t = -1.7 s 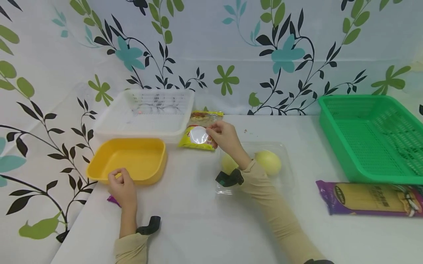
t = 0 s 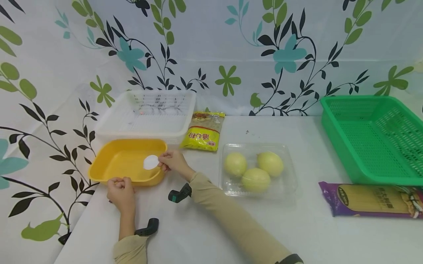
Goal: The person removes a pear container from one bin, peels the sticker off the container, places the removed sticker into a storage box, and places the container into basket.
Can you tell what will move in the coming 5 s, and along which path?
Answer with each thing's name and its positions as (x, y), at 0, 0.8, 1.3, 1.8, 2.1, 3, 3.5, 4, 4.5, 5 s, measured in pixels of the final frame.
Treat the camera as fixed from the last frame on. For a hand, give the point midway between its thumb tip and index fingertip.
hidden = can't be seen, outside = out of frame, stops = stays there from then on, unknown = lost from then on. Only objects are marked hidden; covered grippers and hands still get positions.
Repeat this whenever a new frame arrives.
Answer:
round white sticker: (151, 162) (142, 165) (145, 167) (153, 172) stops
left hand: (121, 178) (120, 179) (120, 179) (120, 178) (121, 177) (157, 165) (182, 162) (196, 165) (204, 171) (214, 179)
right hand: (155, 160) (148, 163) (147, 163) (150, 163) (150, 161) (172, 160) (214, 149) (274, 144) (298, 159) (294, 169)

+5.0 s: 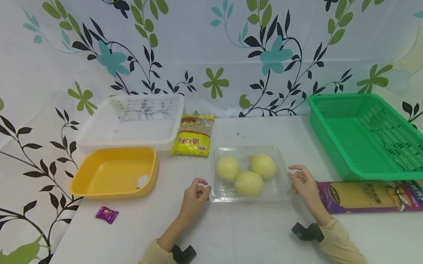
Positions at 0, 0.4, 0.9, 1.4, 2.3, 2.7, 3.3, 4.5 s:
clear plastic container of three pears: (249, 174) (249, 174) (249, 173) (249, 174) (245, 173) (239, 167) (228, 153) (187, 127)
left hand: (206, 186) (208, 189) (209, 185) (210, 188) (207, 187) (200, 179) (188, 161) (146, 134)
right hand: (285, 170) (283, 174) (281, 181) (281, 183) (279, 184) (272, 180) (259, 168) (217, 136)

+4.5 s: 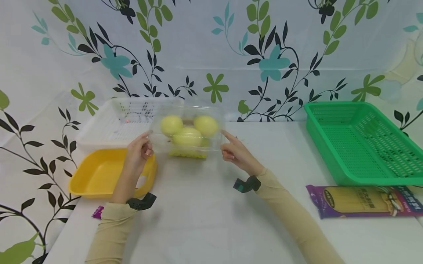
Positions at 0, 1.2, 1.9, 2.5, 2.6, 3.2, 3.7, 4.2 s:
clear plastic container of three pears: (187, 129) (156, 120) (149, 119) (146, 119) (146, 124) stops
left hand: (147, 134) (118, 126) (113, 130) (108, 130) (106, 132) (107, 135) (110, 138) unknown
right hand: (217, 138) (181, 125) (172, 122) (168, 124) (169, 129) (165, 130) (165, 128) unknown

